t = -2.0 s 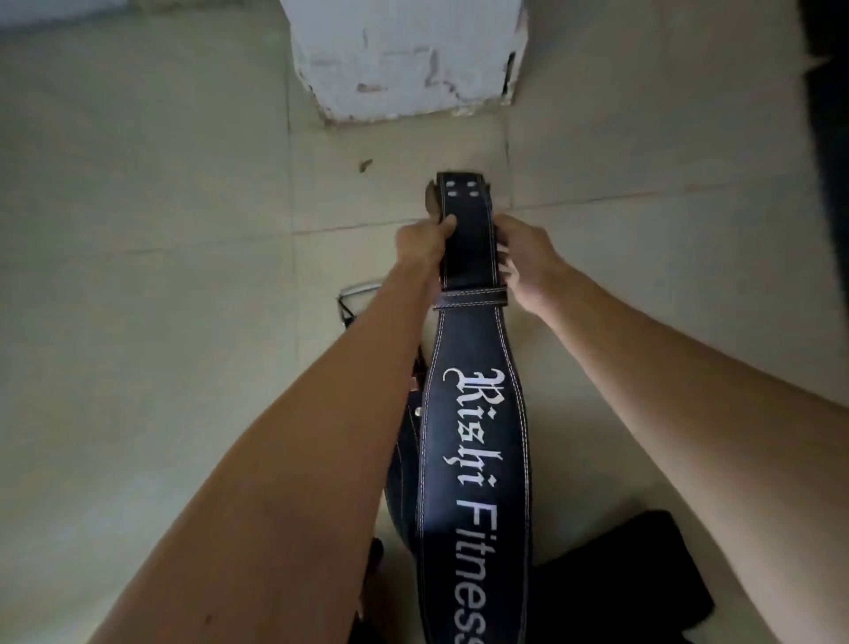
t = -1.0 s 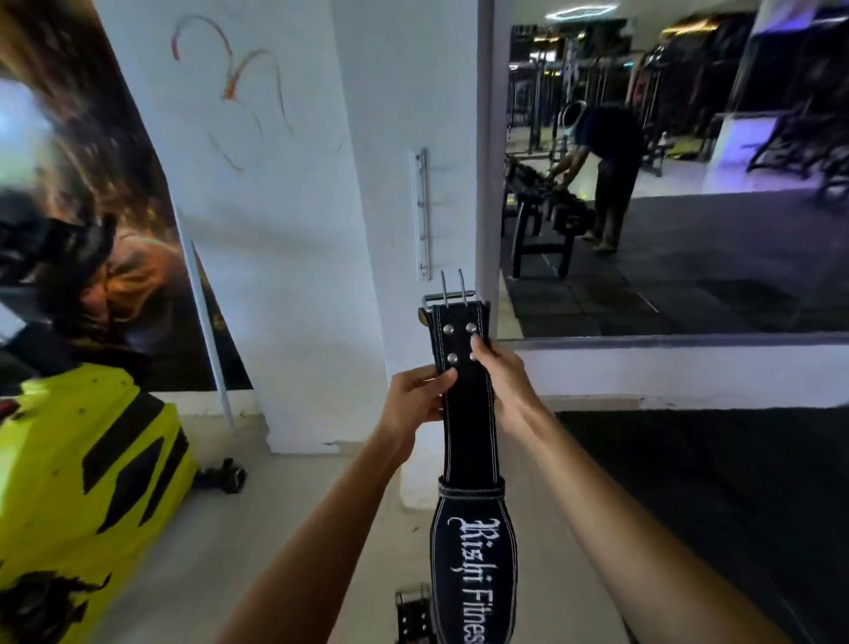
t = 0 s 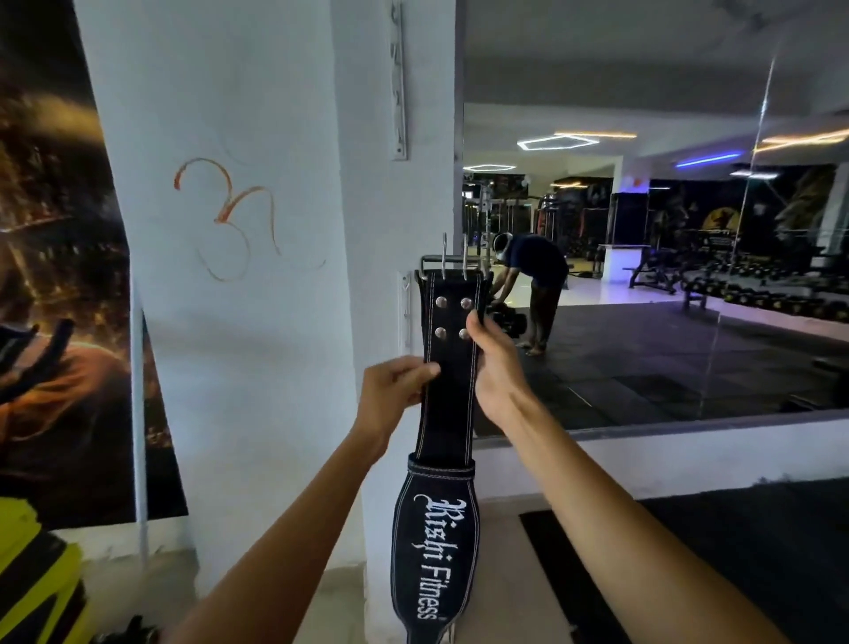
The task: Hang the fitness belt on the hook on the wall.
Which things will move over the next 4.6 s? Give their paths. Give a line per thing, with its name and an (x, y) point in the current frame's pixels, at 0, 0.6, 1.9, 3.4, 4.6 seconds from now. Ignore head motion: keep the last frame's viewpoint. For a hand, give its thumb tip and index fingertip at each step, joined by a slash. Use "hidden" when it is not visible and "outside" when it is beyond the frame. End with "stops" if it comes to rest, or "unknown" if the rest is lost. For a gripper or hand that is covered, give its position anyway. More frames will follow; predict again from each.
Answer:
black Rishi Fitness weightlifting belt: (435, 551) (492, 526) (495, 498) (494, 497) (474, 521)
left hand: (436, 374)/(440, 377) (466, 327)/(467, 313) (457, 333)/(458, 327) (470, 325)/(472, 323) (453, 422)/(454, 424)
right hand: (464, 310)/(450, 308) (482, 395)/(479, 393) (489, 317)/(482, 311) (486, 436)/(487, 410) (471, 400)/(475, 391)

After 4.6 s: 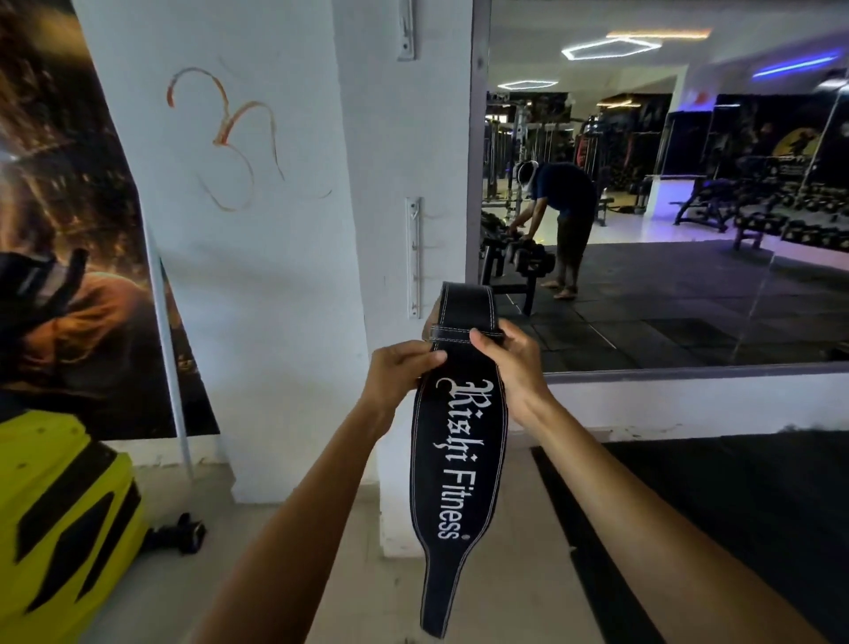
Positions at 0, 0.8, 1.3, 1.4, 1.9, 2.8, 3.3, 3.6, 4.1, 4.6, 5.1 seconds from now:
black Rishi Fitness weightlifting belt: (460, 458) (462, 463) (445, 472) (445, 477) (454, 515) (461, 523) (462, 481) (454, 345) (405, 187) (418, 138) (409, 143)
left hand: (445, 358)/(445, 360) (448, 301)/(454, 307) (438, 315)/(448, 318) (438, 322)/(451, 325) (443, 310)/(451, 315) (426, 266)/(450, 303) (439, 231)/(464, 268) (411, 127)/(410, 140) outside/(386, 18) outside outside/(392, 9)
right hand: (465, 335)/(470, 326) (481, 420)/(479, 412) (484, 437)/(482, 438) (511, 353)/(478, 374) (473, 302)/(454, 311) (474, 249)/(447, 286) (482, 240)/(469, 246) (471, 131)/(468, 179) outside/(419, 18) outside outside/(415, 6)

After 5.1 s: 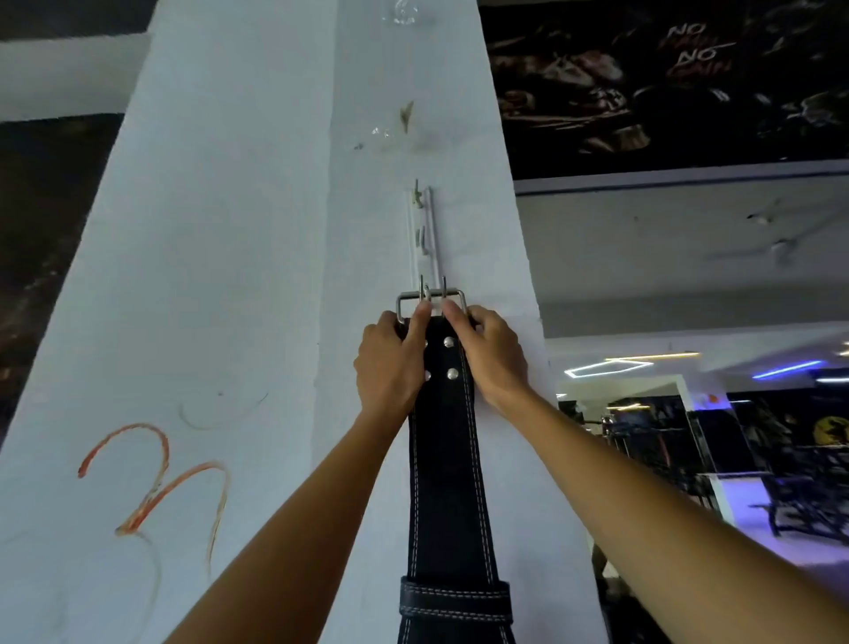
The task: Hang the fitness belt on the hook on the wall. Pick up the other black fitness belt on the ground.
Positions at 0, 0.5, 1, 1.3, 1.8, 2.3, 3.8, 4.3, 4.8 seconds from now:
black Rishi Fitness weightlifting belt: (454, 571) (447, 605) outside outside outside outside stops
left hand: (422, 298)/(414, 339) (422, 319)/(407, 319) (453, 627)/(432, 553) outside outside unknown
right hand: (443, 297)/(451, 333) (443, 317)/(458, 312) (506, 580)/(485, 562) outside outside unknown

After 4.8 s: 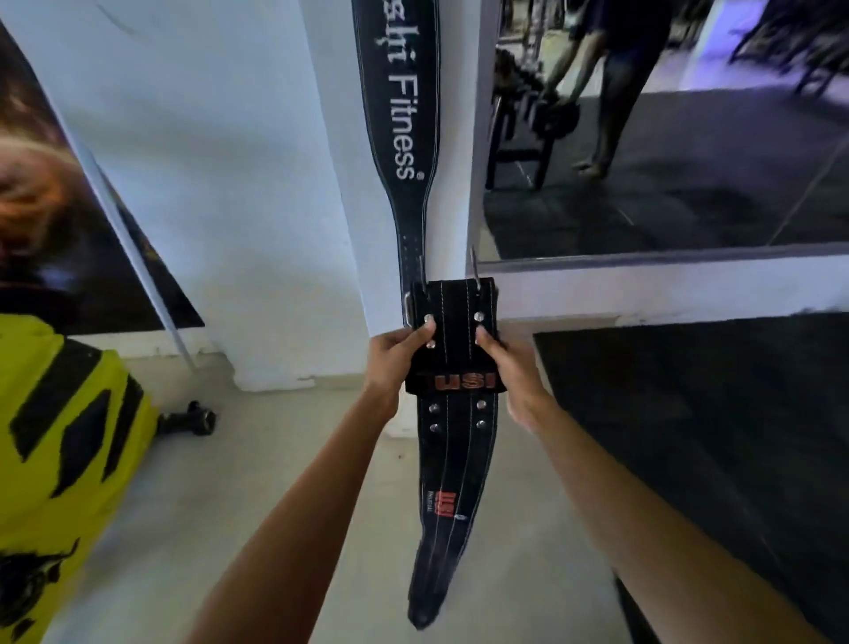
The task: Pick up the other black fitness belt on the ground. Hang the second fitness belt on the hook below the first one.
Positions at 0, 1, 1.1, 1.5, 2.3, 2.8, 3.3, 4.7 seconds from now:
black USI weightlifting belt: (451, 465) (498, 281) (512, 287) (473, 293) (417, 259) (434, 286) (421, 278) (429, 305)
left hand: (435, 324)/(441, 343) (447, 243)/(455, 235) (452, 290)/(460, 276) (469, 113)/(465, 118) (378, 50)/(383, 72) (426, 264)/(429, 260) (419, 198)/(421, 177) (423, 204)/(430, 207)
right hand: (473, 331)/(464, 333) (507, 47)/(499, 66) (521, 39)/(511, 64) (531, 66)/(517, 69) (438, 205)/(445, 179) (482, 74)/(478, 79) (462, 86)/(455, 88) (445, 102)/(447, 111)

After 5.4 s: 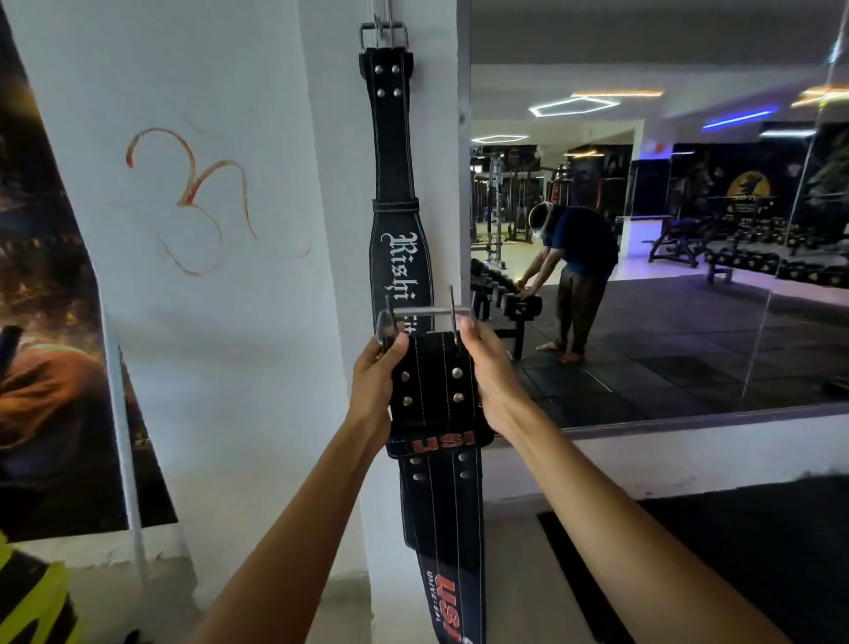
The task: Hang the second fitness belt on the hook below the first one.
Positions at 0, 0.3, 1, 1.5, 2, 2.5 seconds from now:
black USI weightlifting belt: (444, 524) (458, 524) (427, 500) (382, 261) (386, 128) (389, 133)
left hand: (408, 337)/(417, 329) (405, 318)/(428, 319) (368, 303)/(391, 340) (324, 59)/(346, 96) outside (352, 7)/(362, 8)
right hand: (457, 317)/(438, 328) (477, 308)/(461, 311) (431, 306)/(432, 316) (413, 53)/(406, 86) outside outside/(389, 4)

